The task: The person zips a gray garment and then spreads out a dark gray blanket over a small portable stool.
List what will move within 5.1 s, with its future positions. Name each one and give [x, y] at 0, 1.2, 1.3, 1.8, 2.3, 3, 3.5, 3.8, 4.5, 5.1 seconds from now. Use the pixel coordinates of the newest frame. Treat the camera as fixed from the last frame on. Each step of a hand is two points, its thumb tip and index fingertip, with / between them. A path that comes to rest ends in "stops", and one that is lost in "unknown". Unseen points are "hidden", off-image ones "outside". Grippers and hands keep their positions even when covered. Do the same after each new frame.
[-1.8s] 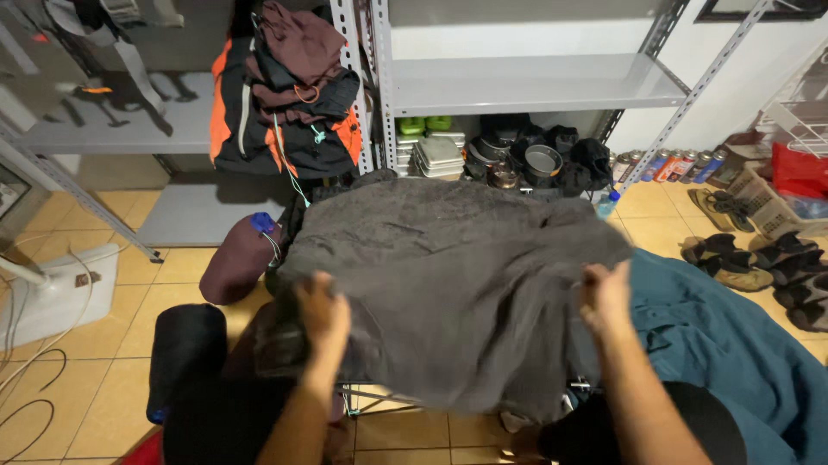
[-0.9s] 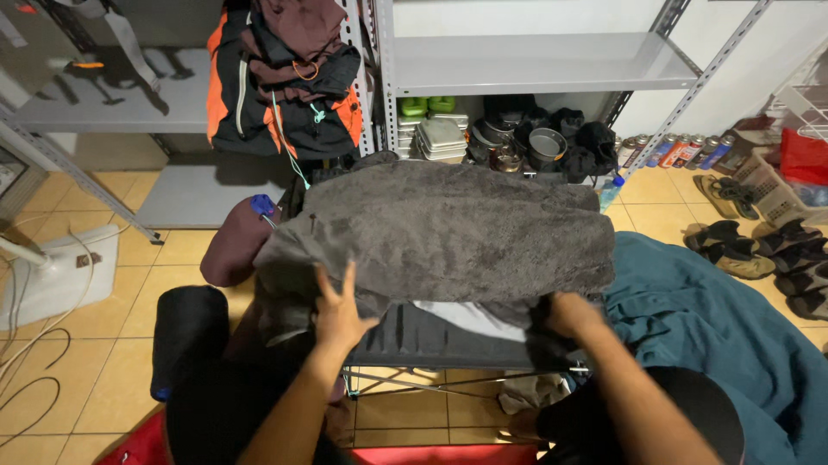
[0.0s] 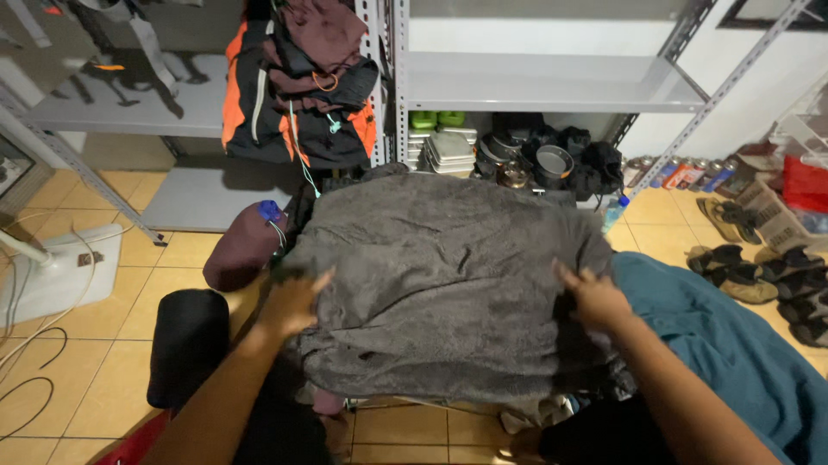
dark gray fleece blanket with light gray lining: [446, 284] [440, 322] [443, 323] [456, 294] [434, 324] [433, 321] [436, 325] [466, 302] [444, 302] [442, 309]
left hand: [316, 324]/[332, 278] [383, 304]/[392, 277] [373, 292]/[379, 266] [304, 223]/[297, 207] [456, 313]/[454, 279] [338, 295]/[335, 289] [401, 271]/[393, 239] [379, 202]/[381, 205] [343, 325]/[339, 269] [359, 341]/[360, 267]
right hand: [574, 322]/[559, 272] [471, 265]/[477, 220] [471, 273]/[481, 235] [538, 209]/[549, 197] [504, 313]/[502, 298] [511, 268]/[520, 255] [463, 302]/[455, 290] [624, 222]/[632, 212] [546, 304]/[552, 274] [580, 297]/[591, 270]

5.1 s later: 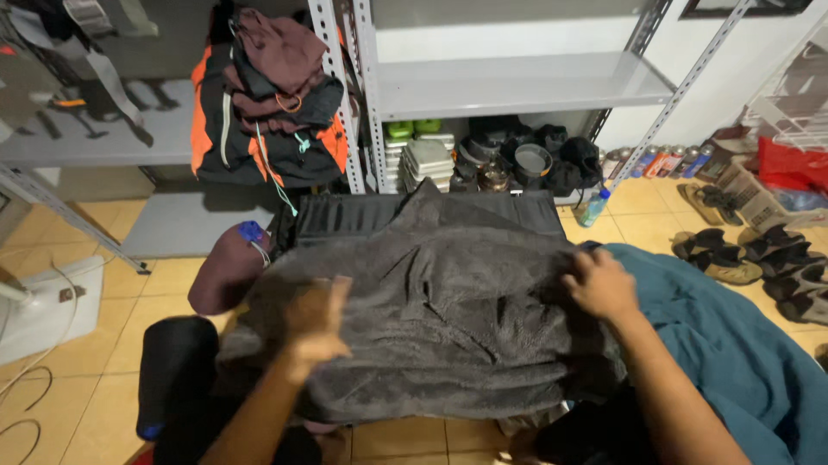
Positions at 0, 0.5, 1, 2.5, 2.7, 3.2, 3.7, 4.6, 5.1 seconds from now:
dark gray fleece blanket with light gray lining: [427, 316] [429, 304] [439, 296] [399, 295] [396, 294] [391, 299] [384, 289] [417, 298] [406, 293]
left hand: [346, 355]/[341, 281] [369, 325]/[363, 298] [302, 283]/[304, 280] [361, 321]/[368, 311] [373, 342]/[381, 311] [347, 364]/[331, 303] [271, 283]/[269, 266] [395, 365]/[358, 324] [376, 350]/[363, 311]
right hand: [564, 293]/[574, 265] [502, 316]/[506, 307] [501, 304]/[539, 304] [526, 273]/[529, 265] [570, 266]/[571, 254] [521, 354]/[507, 281] [501, 336]/[486, 301] [496, 291]/[492, 250] [467, 241]/[462, 231]

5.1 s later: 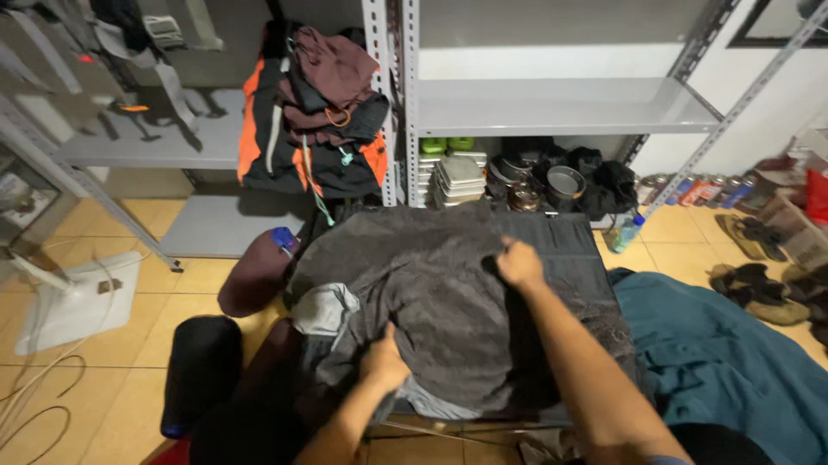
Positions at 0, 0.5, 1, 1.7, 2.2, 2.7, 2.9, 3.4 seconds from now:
dark gray fleece blanket with light gray lining: [437, 310] [476, 318] [467, 320] [467, 336] [483, 322] [458, 313] [456, 329] [463, 333]
left hand: [404, 366]/[393, 325] [364, 354]/[368, 319] [359, 352]/[333, 316] [344, 390]/[324, 340] [388, 308]/[357, 301] [399, 314]/[396, 306] [418, 332]/[414, 335] [339, 317]/[348, 291]
right hand: [503, 262]/[497, 252] [626, 281]/[634, 276] [587, 320]/[634, 302] [584, 329]/[612, 320] [408, 294]/[397, 257] [478, 220]/[468, 220] [516, 262]/[527, 261] [564, 229]/[569, 221]

